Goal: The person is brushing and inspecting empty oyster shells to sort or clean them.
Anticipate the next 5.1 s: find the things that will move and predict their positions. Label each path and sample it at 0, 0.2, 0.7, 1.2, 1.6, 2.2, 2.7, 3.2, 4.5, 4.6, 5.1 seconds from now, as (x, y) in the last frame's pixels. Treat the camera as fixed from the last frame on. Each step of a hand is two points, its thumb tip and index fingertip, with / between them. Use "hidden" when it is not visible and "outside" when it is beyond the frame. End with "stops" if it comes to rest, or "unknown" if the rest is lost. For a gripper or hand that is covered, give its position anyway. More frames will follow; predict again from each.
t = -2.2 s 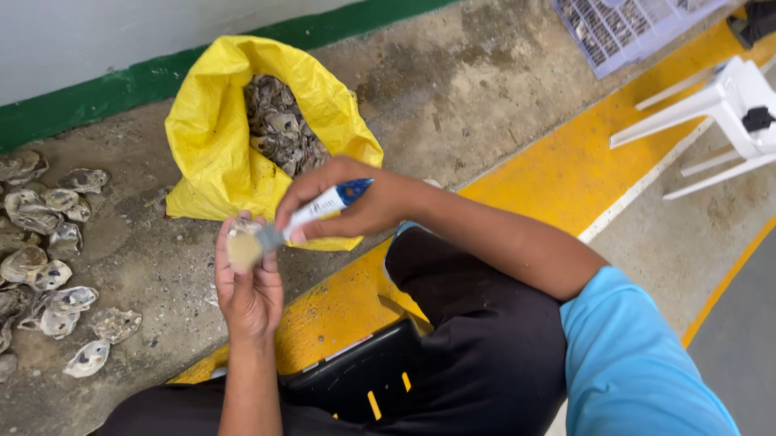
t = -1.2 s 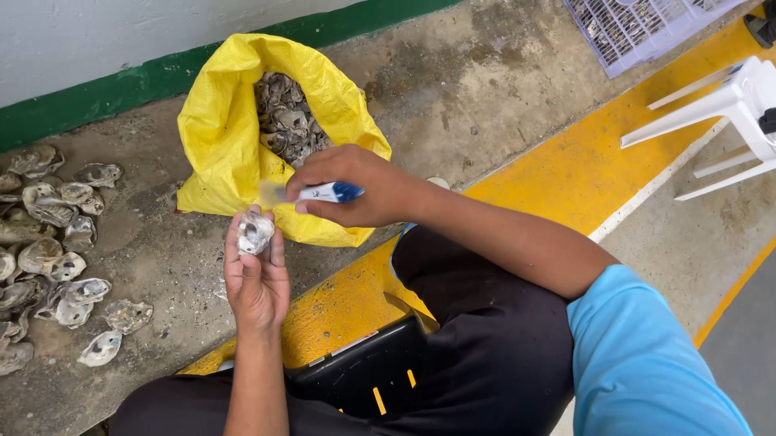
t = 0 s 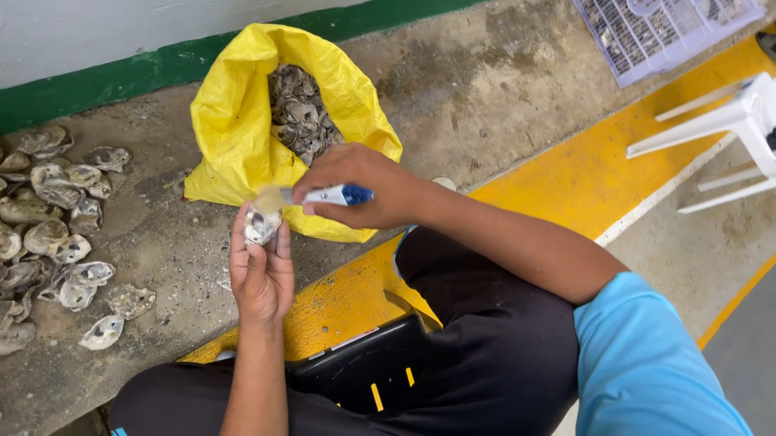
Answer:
paintbrush with white and blue handle: (314, 196) (313, 210) (315, 209) (310, 211) (309, 206) (307, 207) (306, 203) (309, 215) (305, 217) (312, 193) (312, 188)
right hand: (312, 224)/(298, 210) (309, 233)/(295, 220) (310, 228)/(296, 217) (306, 229)/(292, 216) (304, 222)/(294, 210) (304, 228)/(293, 215) (306, 224)/(293, 214) (307, 234)/(293, 222) (304, 235)/(289, 223) (303, 222)/(289, 210) (308, 214)/(295, 202)

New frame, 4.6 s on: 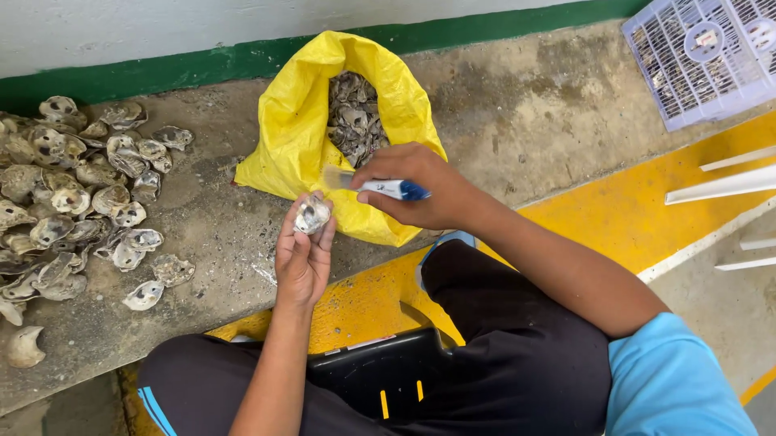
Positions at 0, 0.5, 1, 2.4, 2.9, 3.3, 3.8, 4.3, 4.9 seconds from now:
paintbrush with white and blue handle: (375, 185) (374, 180) (377, 184) (372, 199) (371, 204) (375, 177) (368, 190) (370, 193) (389, 170)
right hand: (361, 211)/(351, 197) (366, 204)/(356, 191) (370, 205)/(362, 194) (369, 212)/(360, 201) (364, 216)/(358, 208) (365, 201)/(359, 189) (363, 208)/(358, 197) (362, 206)/(359, 199) (371, 189)/(367, 178)

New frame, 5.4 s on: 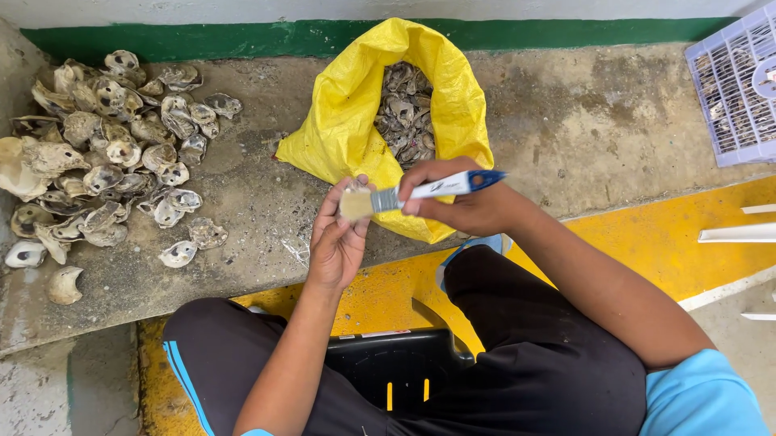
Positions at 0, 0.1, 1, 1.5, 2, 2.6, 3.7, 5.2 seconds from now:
paintbrush with white and blue handle: (420, 194) (416, 187) (426, 164) (410, 189) (433, 174) (415, 190) (427, 183) (426, 197)
small white and grey oyster shell: (354, 201) (353, 200) (352, 199) (353, 198) (354, 198) (353, 198) (352, 198) (380, 214)
left hand: (345, 217)/(347, 180) (346, 217)/(346, 181) (337, 212)/(347, 179) (340, 212)/(348, 181) (339, 211)/(347, 181) (339, 211)/(343, 179) (336, 211)/(343, 180) (397, 239)/(365, 187)
right hand: (409, 206)/(406, 196) (407, 207)/(402, 197) (412, 188)/(408, 176) (405, 203)/(398, 190) (411, 187)/(411, 175) (406, 202)/(404, 194) (409, 193)/(405, 182) (418, 209)/(411, 198)

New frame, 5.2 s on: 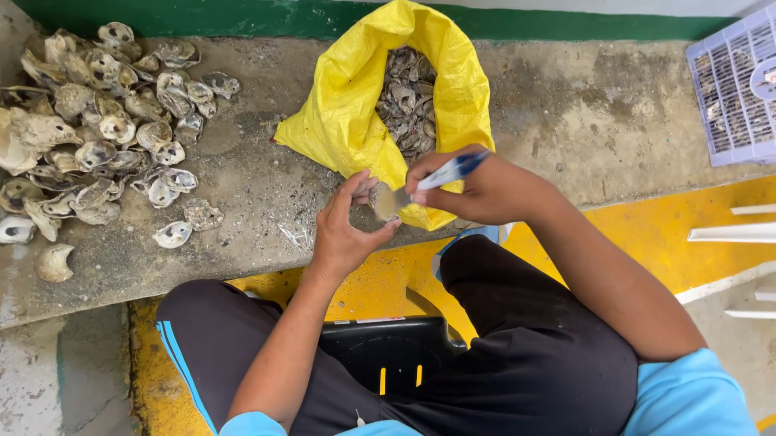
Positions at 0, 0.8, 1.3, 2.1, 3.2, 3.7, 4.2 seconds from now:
paintbrush with white and blue handle: (429, 183) (419, 179) (434, 167) (418, 198) (435, 168) (434, 175) (432, 185)
left hand: (397, 226)/(366, 171) (396, 226)/(361, 163) (387, 222)/(363, 167) (386, 224)/(361, 168) (376, 215)/(354, 164) (377, 214)/(360, 166) (385, 216)/(366, 174)
right hand: (421, 195)/(414, 184) (413, 193)/(405, 183) (420, 178)/(416, 168) (413, 209)/(404, 197) (421, 186)/(414, 171) (419, 190)/(414, 178) (418, 201)/(409, 188)

